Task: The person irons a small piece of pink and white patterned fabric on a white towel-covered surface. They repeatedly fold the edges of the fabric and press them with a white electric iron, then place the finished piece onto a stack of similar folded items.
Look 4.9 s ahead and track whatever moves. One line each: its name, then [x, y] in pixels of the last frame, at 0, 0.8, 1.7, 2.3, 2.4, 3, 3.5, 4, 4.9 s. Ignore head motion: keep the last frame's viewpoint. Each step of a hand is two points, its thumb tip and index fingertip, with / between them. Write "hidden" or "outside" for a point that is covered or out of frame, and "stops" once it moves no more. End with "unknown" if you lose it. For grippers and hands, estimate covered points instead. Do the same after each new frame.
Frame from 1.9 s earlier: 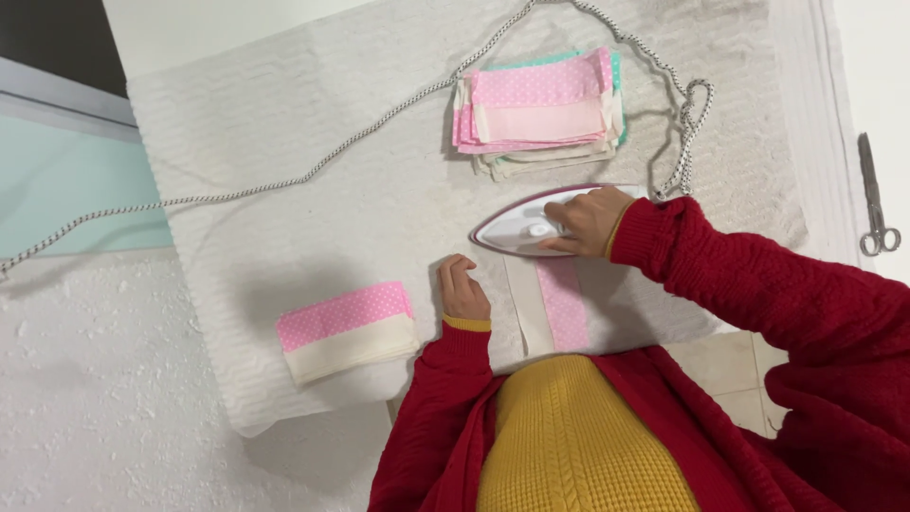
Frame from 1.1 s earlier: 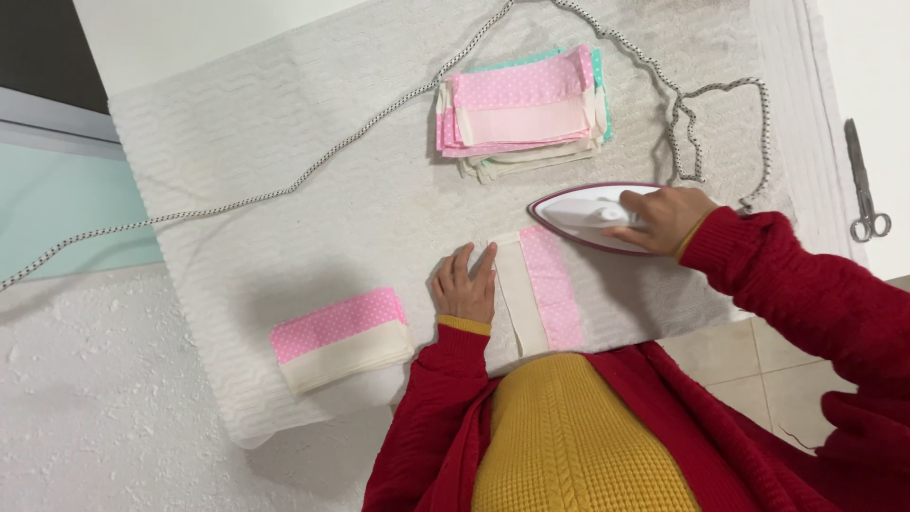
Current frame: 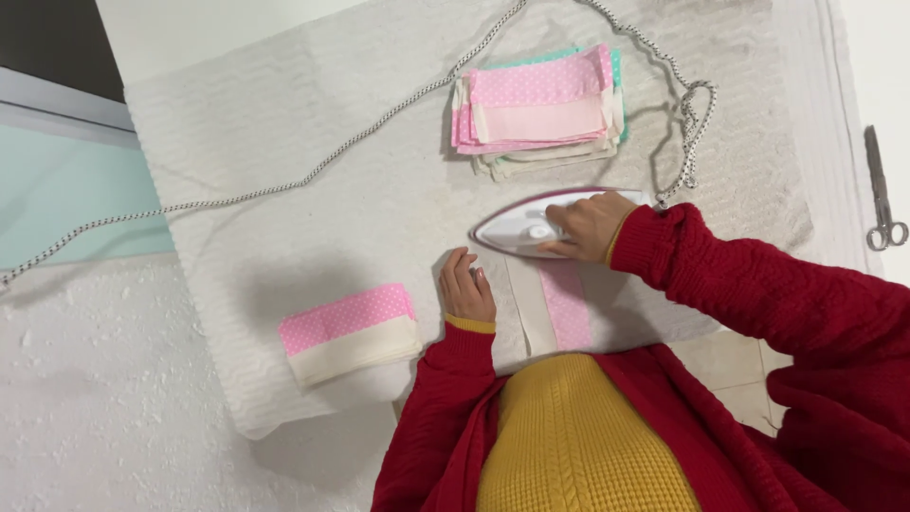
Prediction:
white electric iron: [560, 225] [563, 228] [684, 224] stops
pink and white fabric piece: [549, 299] [549, 299] [544, 299] [519, 271] [527, 281] [540, 284] stops
left hand: [478, 273]/[472, 255] [472, 271]/[468, 257] [523, 246]/[518, 241] [490, 326]/[475, 298] [525, 341]/[509, 308] [511, 237]/[504, 220] [499, 239]/[499, 231] [499, 249]/[502, 237] [506, 273]/[515, 241]
right hand: [538, 245]/[566, 223] [544, 252]/[568, 227] [601, 267]/[627, 209] [545, 245]/[553, 208] [531, 237]/[531, 208] [526, 239]/[520, 220] [525, 232]/[524, 224] [529, 237]/[522, 231] [539, 245]/[523, 232]

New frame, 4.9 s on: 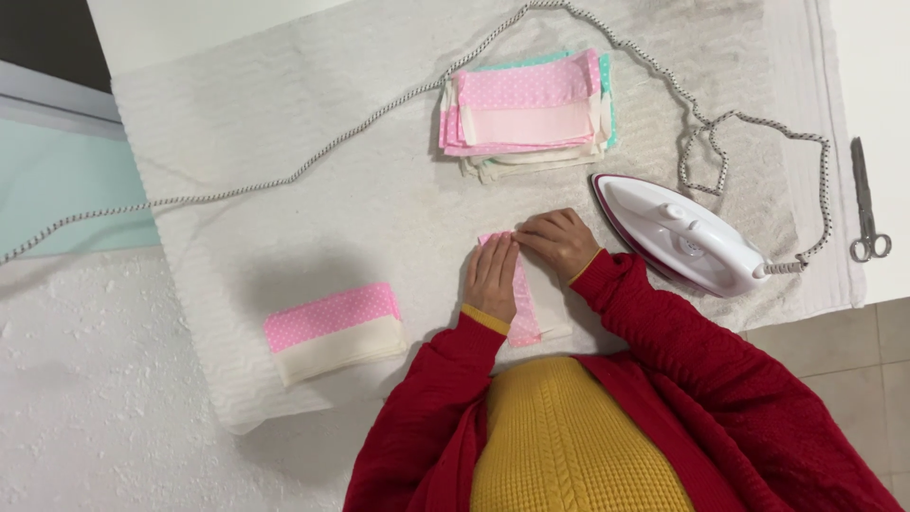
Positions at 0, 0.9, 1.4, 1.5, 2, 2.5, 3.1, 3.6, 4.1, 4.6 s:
white electric iron: [678, 235] [678, 235] [678, 235] [678, 235] [646, 241] [600, 234] [580, 233] [555, 228] [569, 230] [590, 229]
left hand: [499, 274]/[510, 243] [505, 271]/[518, 240] [518, 271]/[519, 237] [517, 271]/[519, 237] [522, 270]/[523, 236] [515, 276]/[508, 240] [482, 248]/[478, 236] [467, 251]/[466, 245] [460, 250]/[456, 237] [484, 246]/[485, 238]
right hand: [533, 248]/[518, 234] [548, 238]/[537, 224] [553, 241]/[537, 221] [568, 236]/[567, 224] [626, 243]/[651, 217] [577, 248]/[602, 222] [560, 247]/[578, 220] [531, 249]/[554, 220] [546, 249]/[569, 225] [569, 248]/[590, 222]

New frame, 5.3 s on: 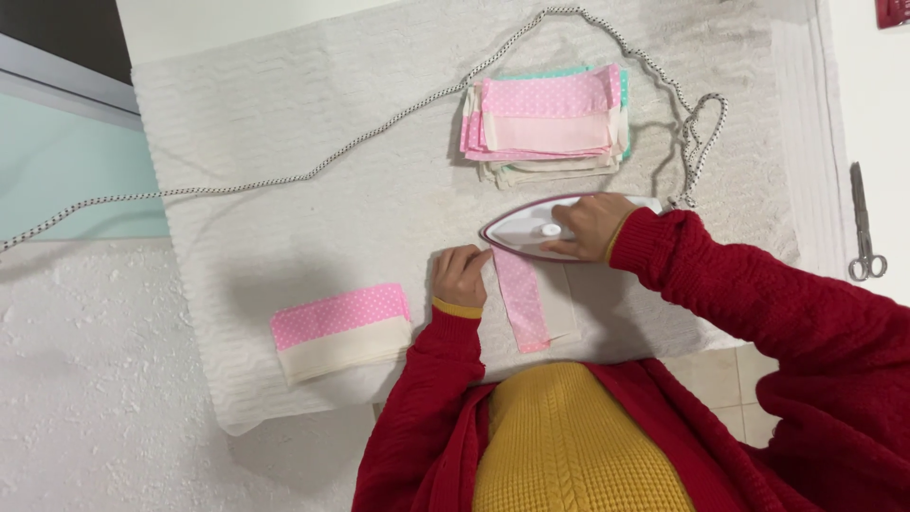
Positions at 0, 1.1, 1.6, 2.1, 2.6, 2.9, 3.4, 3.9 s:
white electric iron: [569, 228] [599, 238] [613, 238] [658, 245] [671, 234] stops
pink and white fabric piece: [537, 296] [537, 296] [537, 296] [542, 288] [553, 242] [537, 121] [538, 106] [542, 106]
left hand: [476, 260]/[489, 251] [478, 261]/[494, 234] [482, 261]/[505, 238] [528, 238]/[531, 227] [548, 218]/[545, 203] [473, 92]/[459, 73] [481, 106]/[441, 92] [494, 123]/[443, 95]
right hand: [542, 248]/[570, 227] [573, 254]/[598, 234] [586, 257]/[610, 237] [642, 254]/[665, 238] [557, 272]/[558, 199] [578, 145]/[578, 92] [597, 111]/[635, 47] [607, 122]/[639, 64]

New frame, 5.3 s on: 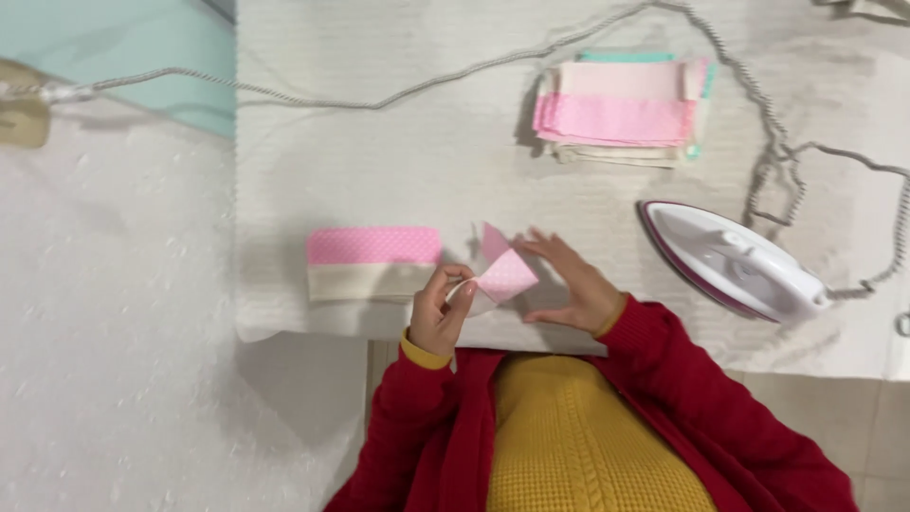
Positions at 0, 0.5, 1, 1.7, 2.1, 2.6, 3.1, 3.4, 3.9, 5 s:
white electric iron: [731, 259] [731, 259] [731, 259] [731, 259] [731, 259] [731, 259] [731, 259] [731, 259] [723, 239] [632, 219]
pink and white fabric piece: [498, 270] [559, 271] [570, 261] [572, 260] [573, 261] [572, 262] [568, 267] stops
left hand: [472, 286]/[472, 283] [547, 208]/[544, 201] [558, 209]/[555, 185] [551, 208]/[553, 197] [546, 212]/[553, 205] [541, 225]/[563, 206] [533, 232]/[563, 209] [537, 239]/[568, 209] [541, 244]/[576, 209] [523, 239]/[533, 214]
right hand: [529, 316]/[526, 238] [568, 296]/[565, 295] [577, 211]/[578, 187] [570, 212]/[574, 204] [571, 213]/[574, 205] [589, 216]/[583, 204] [592, 218]/[586, 208] [594, 220]/[587, 206] [700, 244]/[725, 215] [613, 231]/[627, 208]

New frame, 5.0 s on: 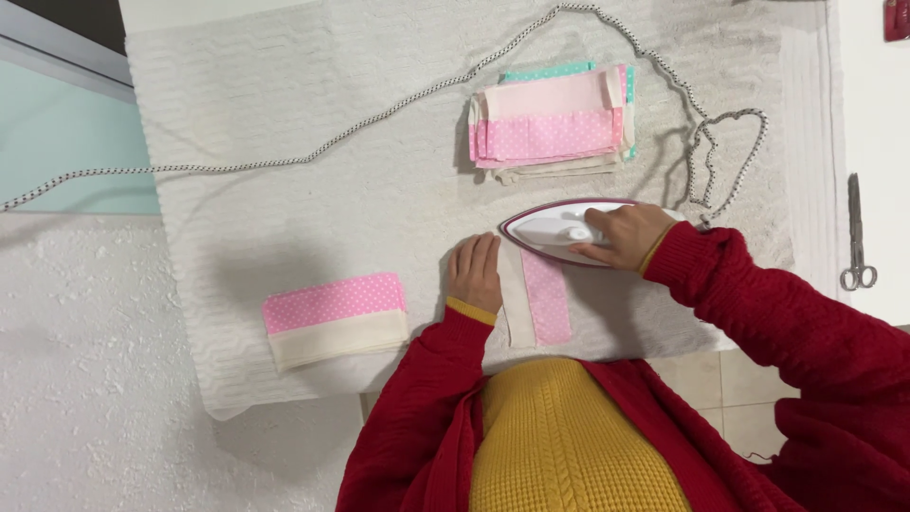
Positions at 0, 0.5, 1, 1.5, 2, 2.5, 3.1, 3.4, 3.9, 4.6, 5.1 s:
white electric iron: [590, 233] [558, 232] [548, 225] [550, 224] [609, 230] [586, 226] [548, 220] [546, 221] [546, 220] [555, 225] [623, 252]
left hand: [488, 264]/[493, 238] [461, 267]/[462, 245] [457, 269]/[458, 245] [457, 270]/[463, 244] [464, 273]/[496, 243] [466, 274]/[495, 243] [462, 274]/[469, 249] [462, 273]/[468, 249] [463, 274]/[469, 249] [463, 275]/[470, 250] [524, 235]/[524, 222]
right hand: [574, 247]/[585, 219] [538, 249]/[559, 230] [528, 249]/[552, 225] [530, 241]/[554, 222] [589, 241]/[612, 219] [571, 236]/[592, 210] [525, 238]/[551, 215] [522, 237]/[550, 212] [521, 235]/[552, 213] [526, 242]/[556, 223] [603, 262]/[638, 248]

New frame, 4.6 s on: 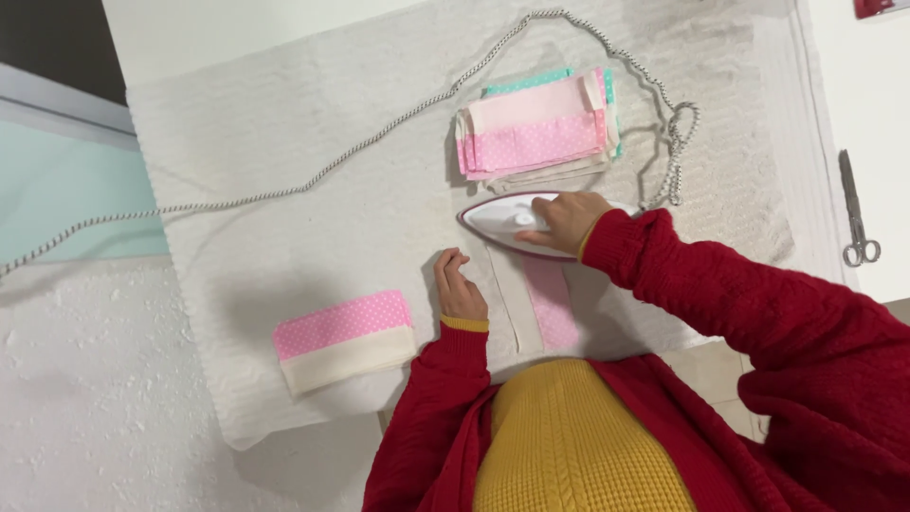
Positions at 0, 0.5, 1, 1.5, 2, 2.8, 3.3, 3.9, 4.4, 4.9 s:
white electric iron: [546, 225] [618, 246] [672, 242] stops
pink and white fabric piece: [533, 299] [533, 299] [534, 295] [511, 271] [528, 288] stops
left hand: [459, 281]/[463, 256] [515, 237]/[513, 225] [522, 245]/[517, 238] [460, 301]/[439, 283] [504, 343]/[500, 330] [489, 240]/[487, 233] [493, 243]/[495, 229] [490, 244]/[502, 232] stops
right hand: [517, 243]/[547, 223] [596, 257]/[631, 240] [584, 271]/[606, 221] [557, 258]/[555, 228] [523, 241]/[521, 226] [512, 235]/[511, 227] [513, 232]/[510, 225] [526, 231]/[518, 220] [530, 236]/[518, 226] [533, 240]/[519, 228]

